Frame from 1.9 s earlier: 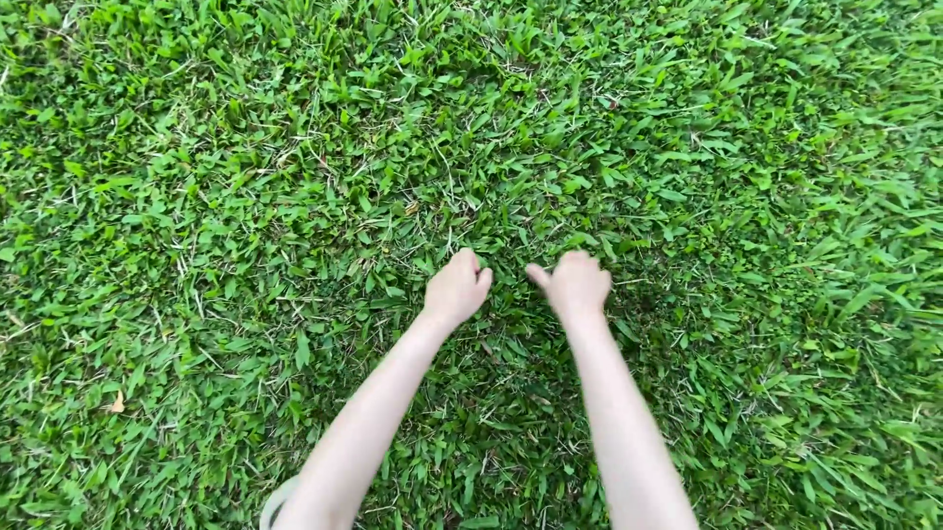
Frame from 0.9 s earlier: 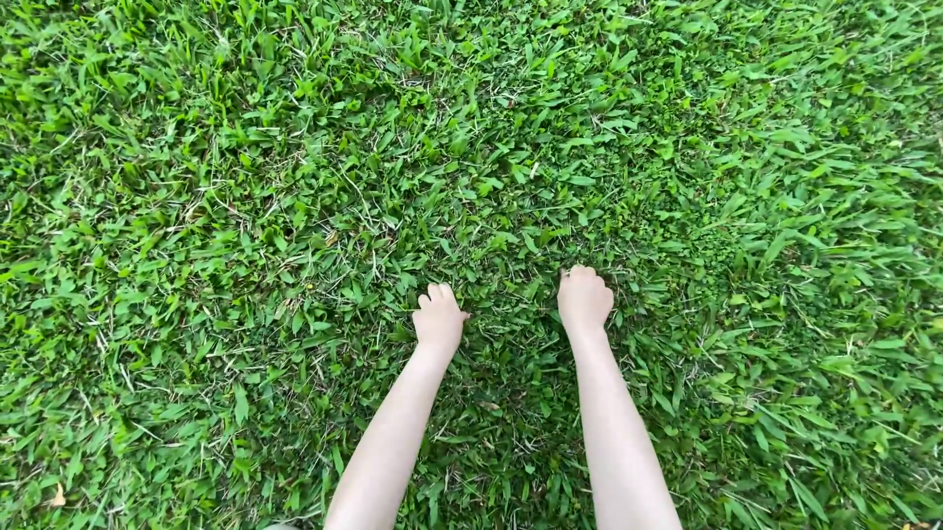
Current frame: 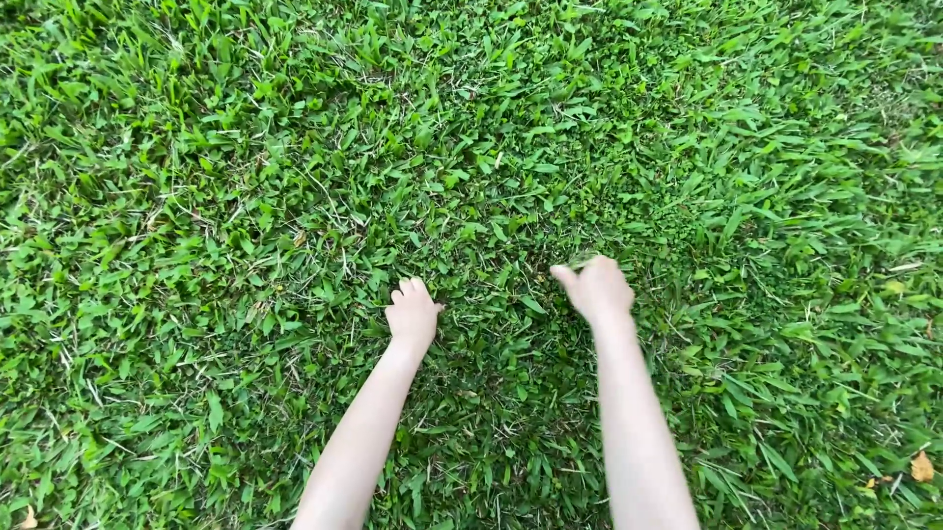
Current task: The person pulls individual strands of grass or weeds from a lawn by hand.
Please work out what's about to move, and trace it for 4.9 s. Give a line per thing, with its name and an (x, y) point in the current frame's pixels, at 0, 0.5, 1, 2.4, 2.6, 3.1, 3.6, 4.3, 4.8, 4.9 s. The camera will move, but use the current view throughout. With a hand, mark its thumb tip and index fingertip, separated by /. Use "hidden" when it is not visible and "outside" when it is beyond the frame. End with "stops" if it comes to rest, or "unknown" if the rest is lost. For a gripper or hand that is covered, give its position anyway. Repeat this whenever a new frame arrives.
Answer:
left hand: (443, 309)/(412, 285) (441, 305)/(410, 282) (443, 306)/(413, 286) (439, 296)/(414, 276) (462, 288)/(431, 265) (500, 287)/(480, 265) (516, 207)/(503, 200) (586, 160)/(578, 160) (606, 161)/(619, 123) (605, 156)/(611, 136)
right hand: (557, 269)/(583, 289) (547, 277)/(544, 295) (537, 294)/(568, 322) (568, 306)/(580, 333) (645, 293)/(648, 293) (570, 277)/(570, 272) (654, 266)/(660, 263) (641, 163)/(663, 156) (696, 142)/(698, 149) (708, 145)/(709, 146)

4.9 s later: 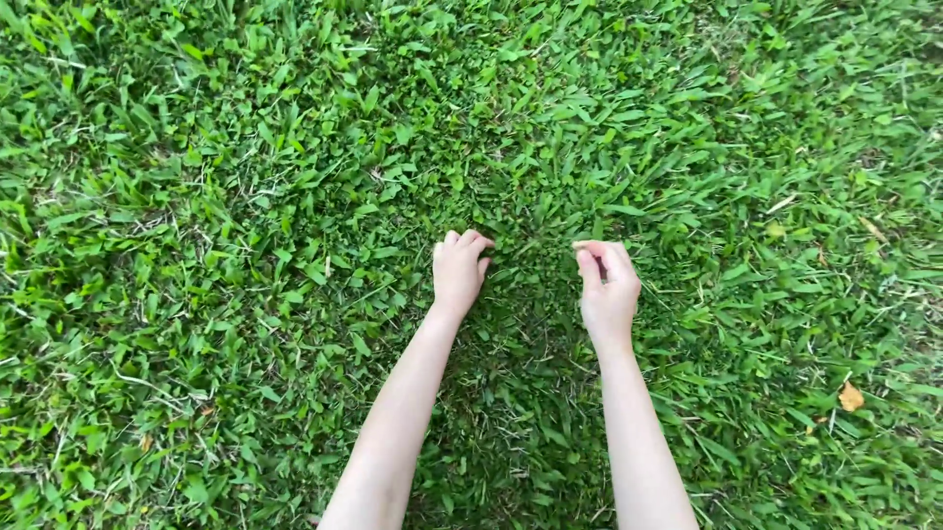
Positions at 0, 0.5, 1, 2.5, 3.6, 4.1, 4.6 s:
left hand: (491, 262)/(490, 243) (525, 278)/(519, 274) (478, 264)/(477, 258) (539, 282)/(533, 271) (452, 256)/(430, 249) (450, 257)/(429, 242) (445, 266)/(434, 234)
right hand: (580, 250)/(583, 249) (537, 265)/(545, 259) (609, 272)/(613, 255) (538, 292)/(574, 295) (503, 238)/(543, 253) (502, 273)/(510, 292) (512, 223)/(521, 247)

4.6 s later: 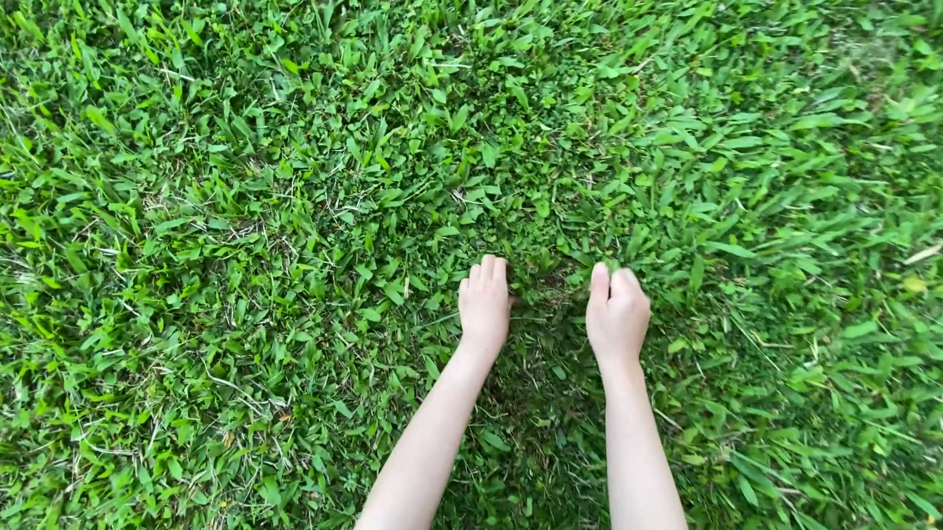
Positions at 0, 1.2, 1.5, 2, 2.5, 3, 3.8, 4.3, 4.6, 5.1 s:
tuft of green grass: hidden hidden (547, 263) (631, 227) hidden hidden hidden hidden hidden hidden
tuft of green grass: hidden hidden hidden hidden hidden hidden (610, 322) (693, 330) hidden hidden
tuft of green grass: hidden hidden hidden hidden hidden hidden hidden hidden (578, 335) (658, 341)
left hand: (509, 300)/(501, 266) (493, 287)/(493, 268) (494, 287)/(493, 268) (489, 285)/(490, 268) (485, 275)/(485, 262) (504, 276)/(500, 249) (575, 305)/(567, 288) (579, 359)/(571, 355) (570, 367)/(564, 360) (544, 354)/(523, 335)
right hand: (598, 269)/(603, 294) (512, 240)/(550, 260) (554, 275)/(559, 289) (618, 214)/(631, 260) (594, 279)/(605, 303) (811, 282)/(785, 331) (615, 342)/(617, 354) (669, 345)/(687, 345) (578, 359)/(588, 339) (662, 351)/(662, 352)

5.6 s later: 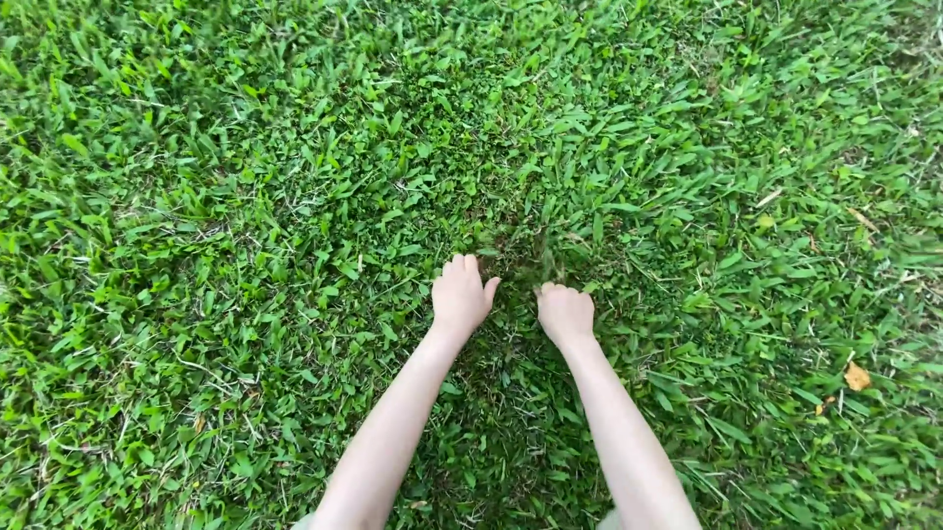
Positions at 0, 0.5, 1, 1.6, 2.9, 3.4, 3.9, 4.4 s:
left hand: (497, 281)/(471, 266) (488, 278)/(479, 280) (507, 267)/(491, 283) (535, 261)/(529, 234) (618, 285)/(619, 260) (609, 271)/(607, 250) (605, 273)/(607, 251) (612, 267)/(611, 248)
right hand: (538, 290)/(549, 298) (544, 289)/(547, 316) (677, 199)/(695, 232) (652, 285)/(686, 293) (628, 281)/(657, 296) (686, 292)/(679, 314) (649, 255)/(654, 269) (708, 296)/(720, 286)

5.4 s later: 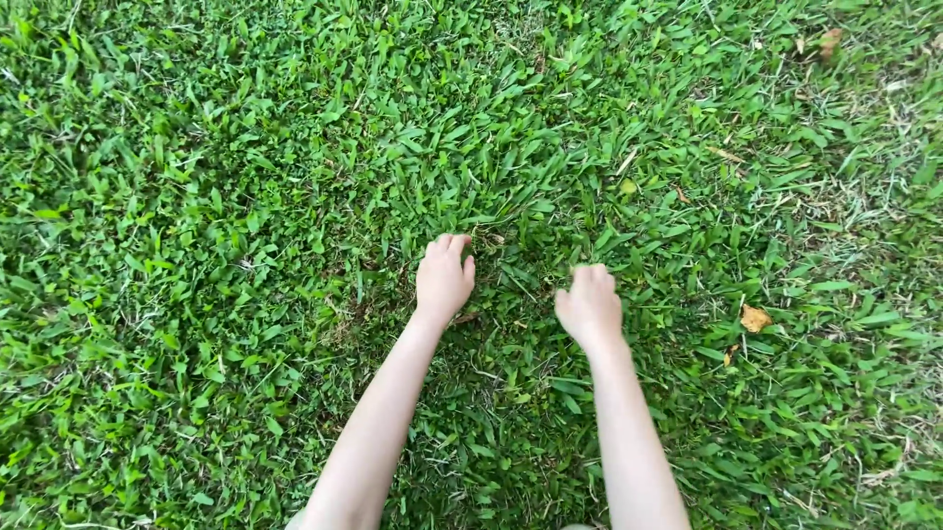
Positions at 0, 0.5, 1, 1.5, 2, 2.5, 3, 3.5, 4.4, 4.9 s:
left hand: (470, 258)/(465, 242) (470, 277)/(469, 255) (478, 276)/(478, 252) (479, 284)/(477, 254) (467, 273)/(463, 249) (460, 279)/(456, 255) (444, 276)/(435, 268) (311, 240)/(299, 255) (307, 262)/(298, 269) (303, 267)/(292, 268)
right hand: (567, 288)/(579, 279) (492, 264)/(498, 272) (559, 253)/(586, 244) (560, 262)/(566, 277) (514, 230)/(541, 224) (539, 252)/(547, 265) (509, 289)/(518, 271) (363, 247)/(382, 244) (299, 230)/(325, 205) (314, 258)/(333, 260)

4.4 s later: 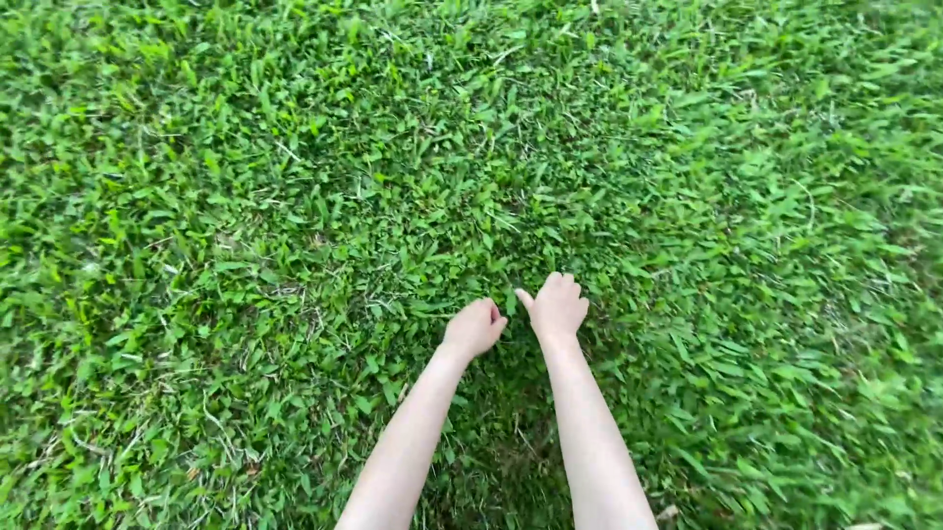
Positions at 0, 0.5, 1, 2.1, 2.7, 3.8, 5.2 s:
left hand: (505, 319)/(493, 318) (502, 323)/(491, 316) (468, 305)/(458, 297) (465, 307)/(464, 303) (506, 233)/(487, 203) (493, 315)/(482, 317) (493, 316)/(489, 293)
right hand: (520, 291)/(555, 286) (522, 328)/(532, 338) (514, 262)/(535, 262) (548, 277)/(554, 281) (564, 288)/(576, 309) (503, 247)/(533, 246) (586, 288)/(589, 307)

